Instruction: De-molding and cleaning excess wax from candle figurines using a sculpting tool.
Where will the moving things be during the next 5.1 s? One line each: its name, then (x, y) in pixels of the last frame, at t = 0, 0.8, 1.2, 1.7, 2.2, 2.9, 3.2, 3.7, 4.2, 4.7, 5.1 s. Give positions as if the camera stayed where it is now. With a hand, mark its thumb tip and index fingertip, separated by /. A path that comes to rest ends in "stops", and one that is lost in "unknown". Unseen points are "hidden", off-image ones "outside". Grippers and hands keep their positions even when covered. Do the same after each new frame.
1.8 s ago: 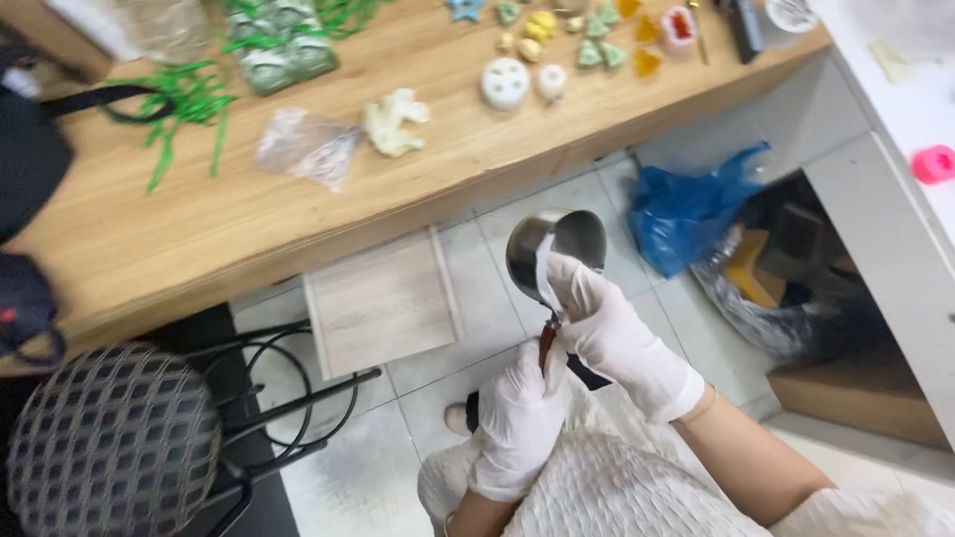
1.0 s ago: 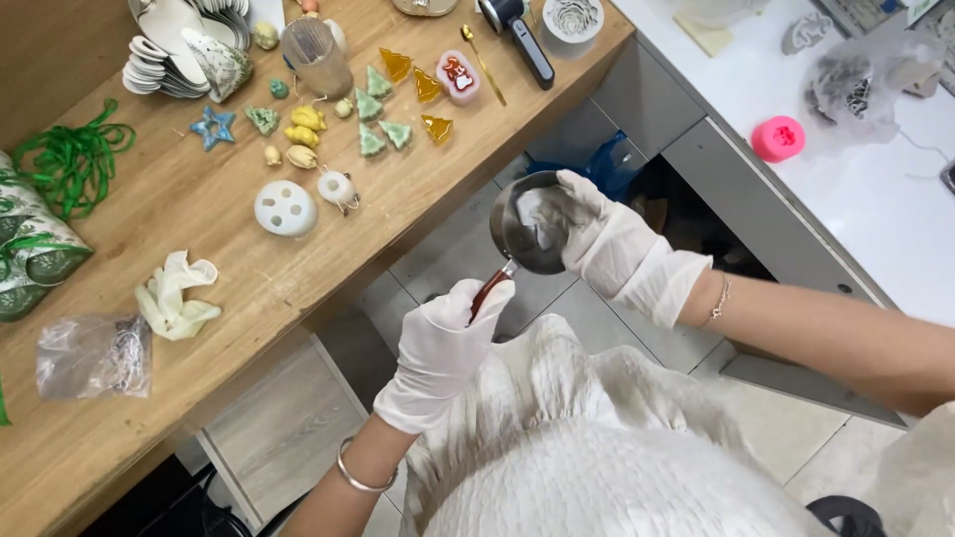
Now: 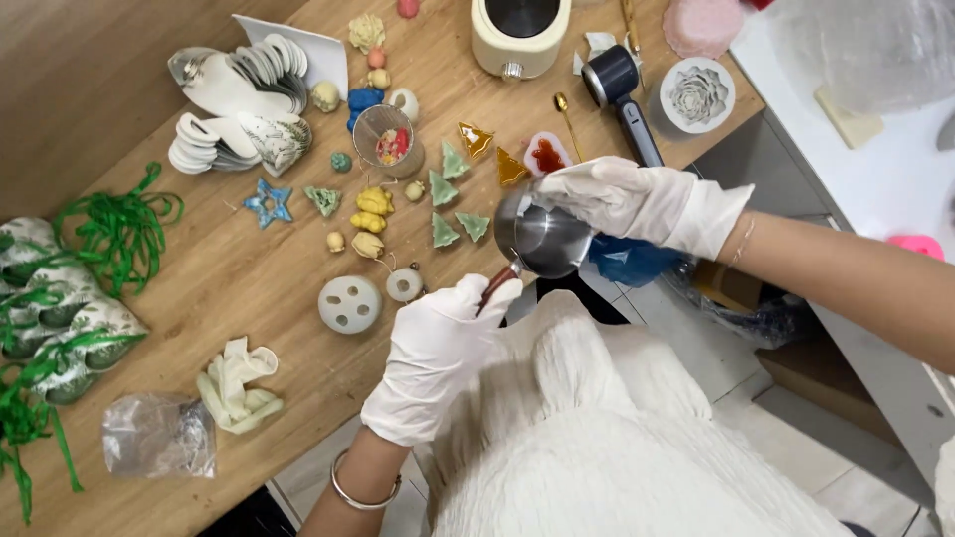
small steel pot with wooden handle: (543, 230) (605, 121) (596, 126) (622, 142) (609, 145) (525, 2) outside outside outside (515, 7) (518, 28)
crumpled white tissue: (575, 191) (622, 138) (749, 63) (629, 105) (625, 129) (785, 96) (783, 72) (737, 70) (680, 60) outside outside
left hand: (515, 300)/(492, 306) (628, 189)/(609, 209) (605, 196)/(594, 209) (643, 215)/(620, 216) (658, 216)/(635, 229) (540, 38)/(550, 76) (524, 43)/(510, 66) (486, 163)/(463, 161) (519, 96)/(509, 100) (542, 49)/(521, 75) (539, 72)/(529, 102)
right hand: (568, 233)/(537, 212) (647, 169)/(630, 168) (776, 67)/(741, 53) (627, 119)/(616, 107) (609, 165)/(592, 153) (787, 119)/(800, 92) (786, 83)/(792, 59) (747, 65)/(751, 50) (693, 60)/(683, 38) outside outside

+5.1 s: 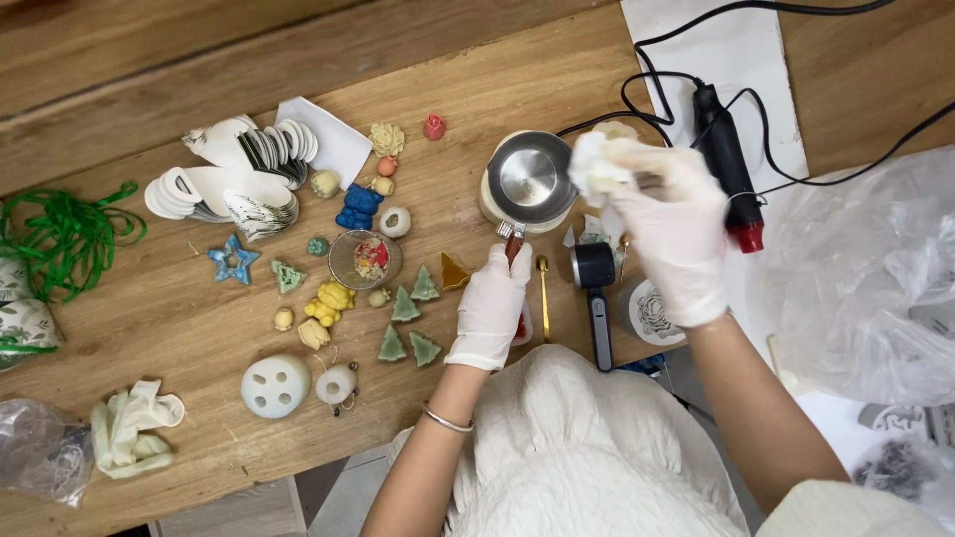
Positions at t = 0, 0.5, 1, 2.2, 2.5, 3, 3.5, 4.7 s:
small steel pot with wooden handle: (531, 179) (535, 181) (532, 177) (543, 172) (539, 165) (534, 175) (535, 188) (508, 184)
crumpled white tissue: (600, 167) (535, 185) (540, 157) (538, 176) (515, 146) (544, 145) (614, 279) (482, 270)
left hand: (527, 248)/(512, 260) (532, 251)/(513, 264) (525, 245)/(512, 263) (526, 232)/(521, 252) (525, 234)/(519, 248) (519, 236)/(510, 253) (544, 249)/(503, 258) (377, 524)/(371, 522)
right hand: (598, 181)/(616, 150) (542, 198)/(535, 197) (545, 178)/(544, 172) (537, 190)/(528, 181) (527, 182)/(523, 167) (556, 187)/(542, 169) (619, 265)/(621, 252) (494, 385)/(486, 367)

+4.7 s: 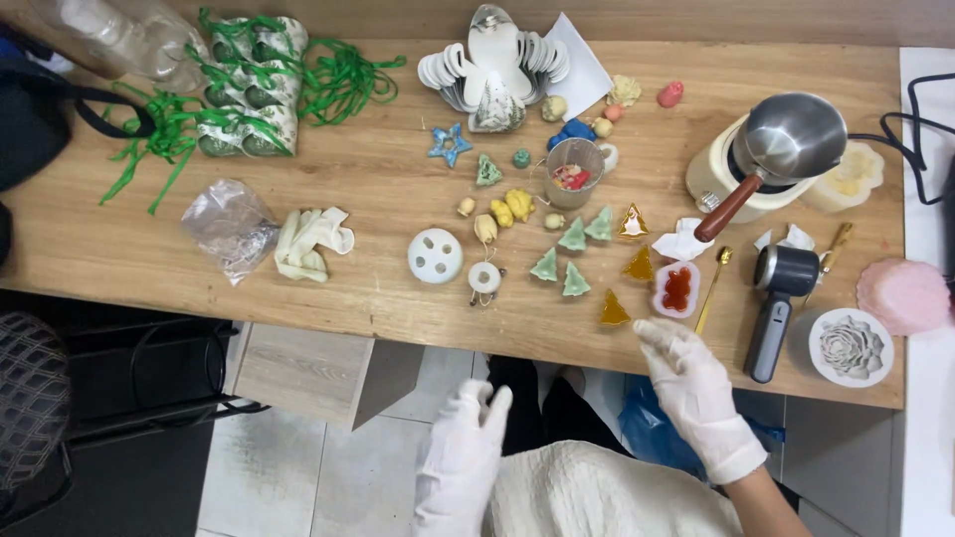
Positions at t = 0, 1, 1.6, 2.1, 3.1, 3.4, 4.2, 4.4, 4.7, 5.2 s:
green wax Christmas tree figurine: (488, 170) (513, 169) (518, 183) (476, 177) (459, 157) (449, 171) (462, 192) (455, 195) (454, 186) (471, 203)
left hand: (508, 399)/(490, 403) (528, 180)/(513, 166) (515, 185)/(506, 177) (483, 201)/(481, 163) (450, 186)/(439, 156) (455, 191)/(438, 135) (466, 216)/(461, 171) (463, 225)/(458, 182) (456, 224)/(468, 163) (473, 245)/(486, 168)
right hand: (645, 348)/(643, 329) (513, 309)/(516, 281) (528, 272)/(534, 251) (490, 184)/(501, 154) (484, 171)/(477, 155) (475, 181)/(481, 171) (465, 195)/(488, 165) (462, 209)/(487, 167) (453, 222)/(465, 178) (491, 222)/(503, 203)

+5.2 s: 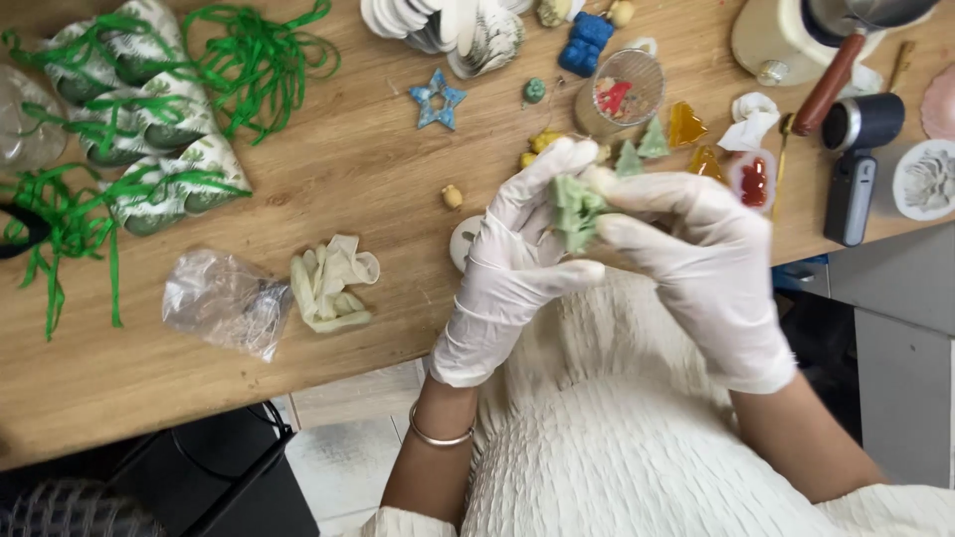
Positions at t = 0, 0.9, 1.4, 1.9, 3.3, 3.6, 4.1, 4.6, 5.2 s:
green wax Christmas tree figurine: (576, 212) (544, 241) (629, 266) (692, 247) (665, 246) (666, 250) (669, 251) (669, 254) (662, 247)
wooden-handled sculpting tool: (900, 67) (900, 67) (889, 61) (952, 115) (850, 298) (845, 298) (845, 291) (841, 287) (842, 298)
left hand: (599, 265)/(566, 148) (554, 230)/(537, 198) (650, 274)/(610, 224) (740, 277)/(671, 187) (708, 274)/(660, 189) (708, 275)/(659, 190) (711, 278)/(667, 199) (715, 279)/(670, 198) (705, 270)/(656, 190)
right hand: (609, 225)/(609, 189) outside (895, 41)/(921, 50) outside (805, 286)/(812, 248) (801, 280)/(803, 239) (793, 270)/(807, 243) (791, 267)/(793, 240) (805, 271)/(802, 241)

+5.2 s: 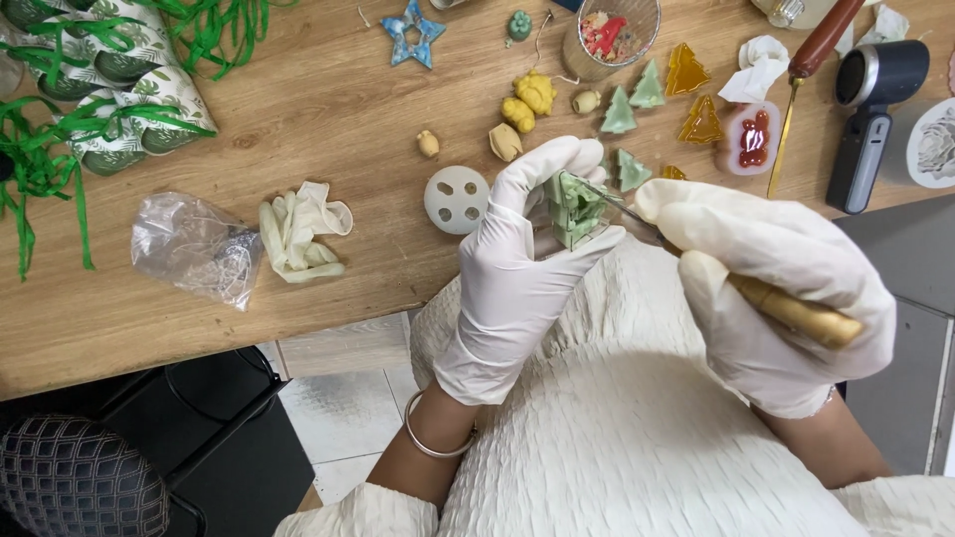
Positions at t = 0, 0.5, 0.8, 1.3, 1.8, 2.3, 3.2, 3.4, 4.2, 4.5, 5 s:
green wax Christmas tree figurine: (576, 207) (583, 208) (579, 207) (583, 209) (587, 212) (578, 210) (559, 215) (562, 211) (542, 210) (551, 222) (561, 227)
wooden-handled sculpting tool: (725, 273) (699, 307) (707, 271) (724, 242) (733, 239) (714, 232) (629, 283) (600, 286) (593, 290) (598, 287) (583, 296)
left hand: (619, 235)/(572, 143) (622, 233)/(571, 159) (620, 231)/(570, 158) (626, 235)/(579, 146) (633, 234)/(586, 148) (627, 229)/(575, 155) (486, 169)/(579, 190) (512, 177)/(576, 158) (472, 148)/(536, 172) (476, 159)/(543, 204) (488, 159)/(552, 195)
right hand: (696, 241)/(692, 207) (668, 273)/(656, 233) (671, 237)/(665, 207) (701, 210)/(676, 185) (710, 207)/(697, 189) (675, 201)/(666, 199) (600, 290)/(606, 252) (593, 296)/(589, 263) (599, 311)/(578, 281) (610, 314)/(600, 287) (596, 316)/(584, 288)

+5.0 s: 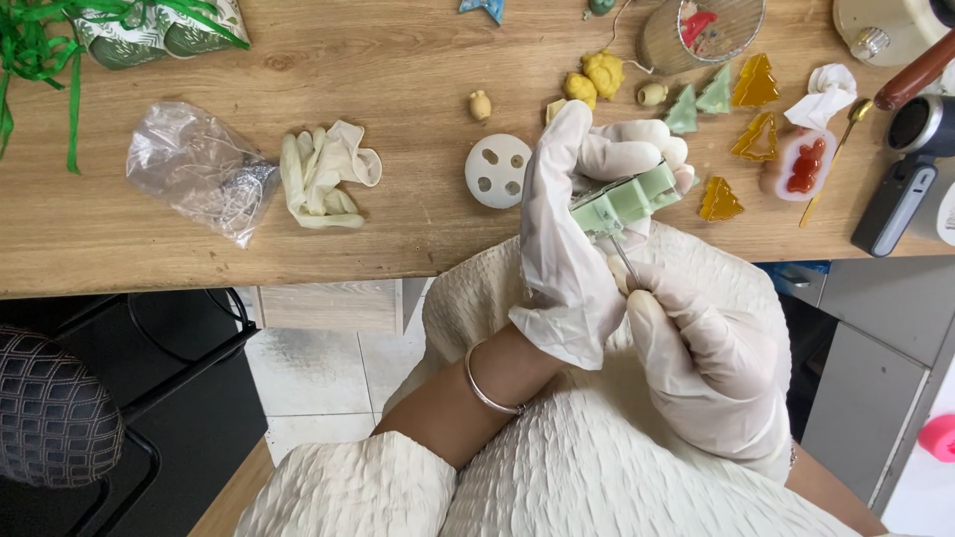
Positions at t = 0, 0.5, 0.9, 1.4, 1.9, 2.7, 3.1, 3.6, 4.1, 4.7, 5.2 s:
green wax Christmas tree figurine: (624, 201) (625, 203) (620, 204) (614, 201) (623, 213) (620, 208) (614, 208) (608, 194) (659, 183) (641, 183) (607, 167)
wooden-handled sculpting tool: (631, 276) (625, 276) (615, 277) (628, 285) (622, 287) (619, 286) (613, 278) (606, 262) (705, 248) (655, 240) (636, 219)
left hand: (560, 118)/(625, 165) (569, 120)/(630, 165) (568, 121)/(620, 174) (551, 123)/(612, 170) (565, 124)/(626, 188) (566, 121)/(620, 182) (562, 124)/(613, 177) (544, 118)/(613, 145) (643, 115)/(698, 165) (640, 113)/(663, 167) (577, 108)/(612, 108)
right hand: (639, 299)/(636, 267) (632, 303)/(627, 266) (625, 303)/(627, 264) (633, 317)/(638, 281) (639, 303)/(633, 271) (636, 301)/(626, 264) (650, 298)/(622, 252) (645, 301)/(628, 238) (727, 265)/(697, 253) (656, 262)/(656, 229) (633, 240)/(637, 209)

